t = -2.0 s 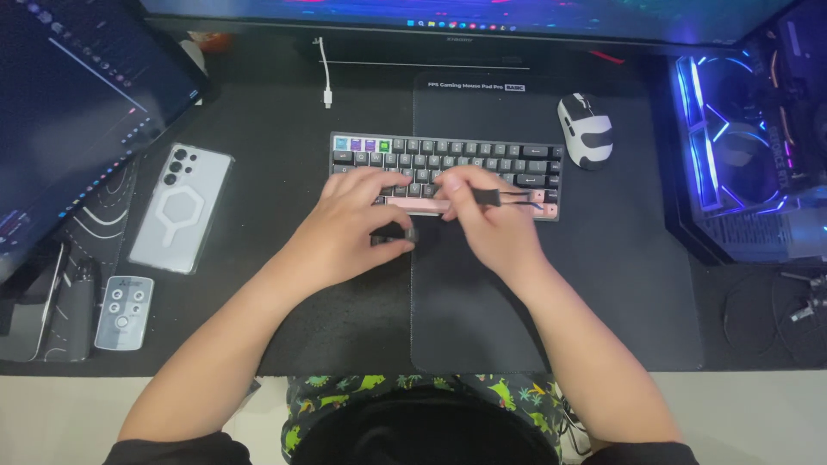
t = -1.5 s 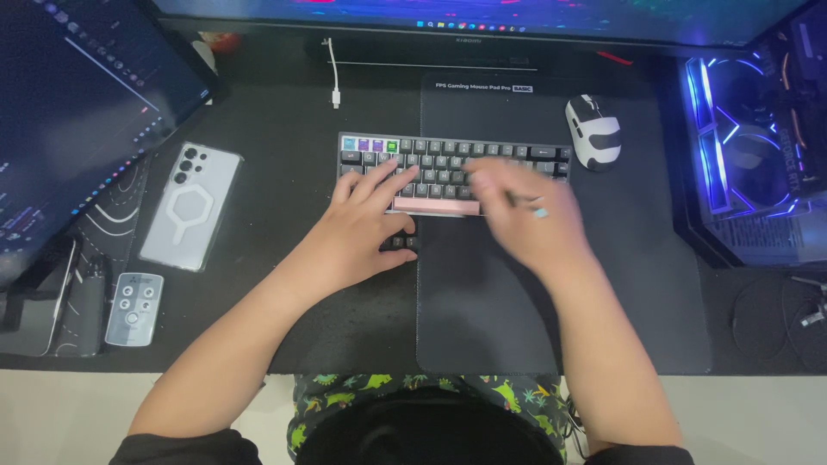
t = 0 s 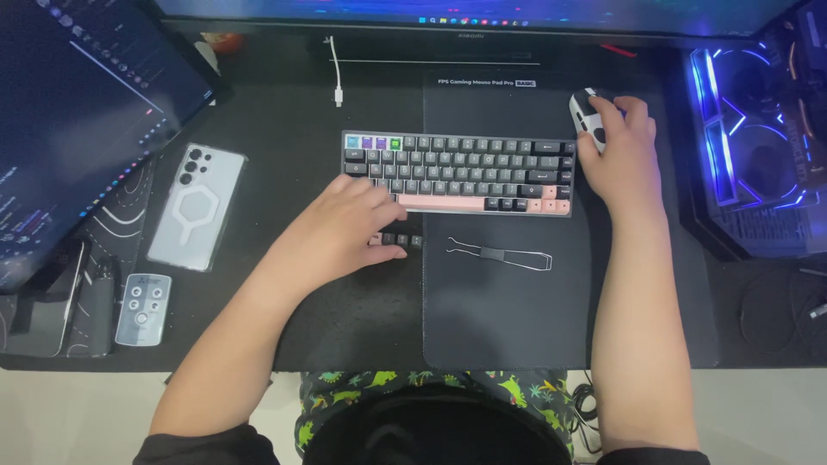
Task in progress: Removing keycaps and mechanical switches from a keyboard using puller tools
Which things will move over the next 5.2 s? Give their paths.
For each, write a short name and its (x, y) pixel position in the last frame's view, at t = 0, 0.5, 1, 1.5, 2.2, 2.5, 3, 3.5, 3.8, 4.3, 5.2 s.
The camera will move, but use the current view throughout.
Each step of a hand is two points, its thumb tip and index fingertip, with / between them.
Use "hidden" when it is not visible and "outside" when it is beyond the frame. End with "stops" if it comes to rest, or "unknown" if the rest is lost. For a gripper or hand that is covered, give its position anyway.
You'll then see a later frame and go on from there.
left hand: (398, 257)/(394, 223) (382, 258)/(381, 227) (375, 254)/(378, 233) (378, 250)/(379, 235) stops
right hand: (582, 138)/(594, 103) (581, 138)/(595, 99) (415, 255)/(417, 230) (411, 247)/(412, 233) (572, 127)/(601, 94) (575, 126)/(584, 100) (579, 129)/(587, 106) stops

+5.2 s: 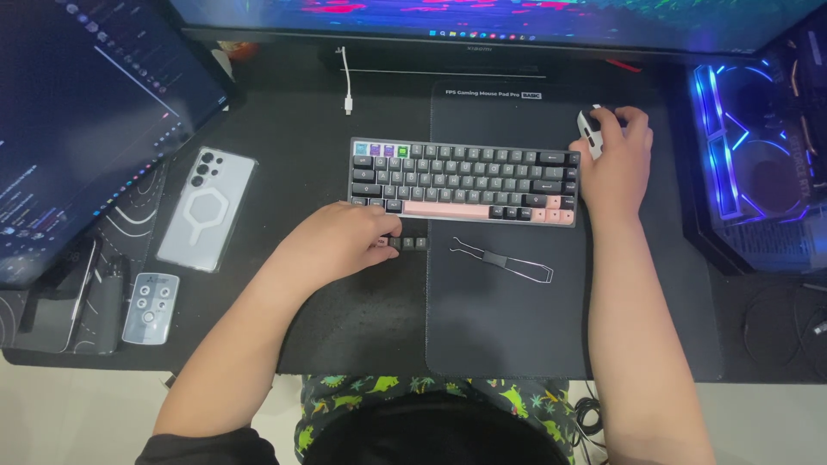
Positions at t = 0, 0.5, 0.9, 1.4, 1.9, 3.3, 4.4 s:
wire keycap puller with black handle: (495, 258) (495, 258) (495, 258) (495, 258) (495, 258) (495, 258) (496, 136)
left hand: (388, 254)/(393, 241) (388, 254)/(393, 242) (388, 254)/(392, 241) (387, 253)/(391, 240) (387, 253)/(393, 241) (387, 254)/(393, 242) (423, 271)/(421, 243)
right hand: (587, 141)/(595, 118) (587, 140)/(595, 118) (587, 140)/(595, 117) (586, 140)/(595, 117) (588, 140)/(595, 117) (589, 140)/(612, 100) (470, 151)/(475, 140)

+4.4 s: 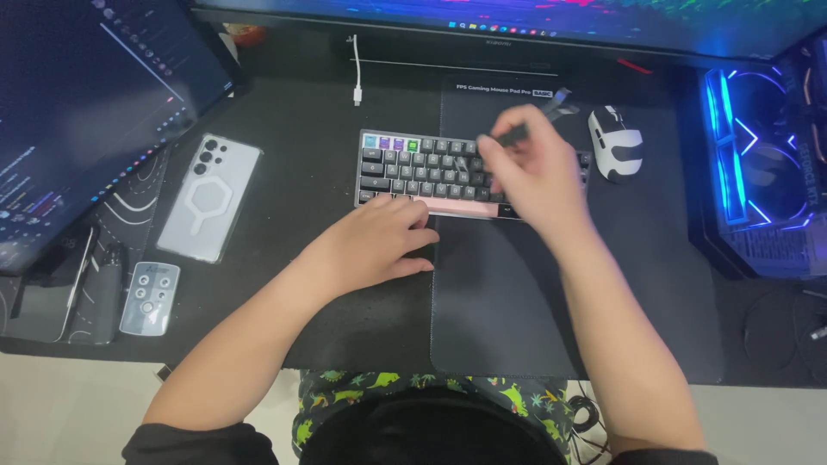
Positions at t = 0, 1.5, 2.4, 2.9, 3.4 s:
wire keycap puller with black handle: (512, 134) (453, 120) (510, 183) (512, 186) (526, 192)
dark gray keycap: (428, 145) (425, 145) (458, 205) (454, 211) (445, 240)
left hand: (431, 269)/(429, 240) (410, 166)/(410, 139) (457, 220)/(459, 193) (453, 226)/(453, 203) (441, 251)/(443, 234)
right hand: (484, 148)/(489, 137) (429, 118)/(436, 134) (465, 188)/(461, 179) (466, 196)/(468, 183) (486, 183)/(479, 181)

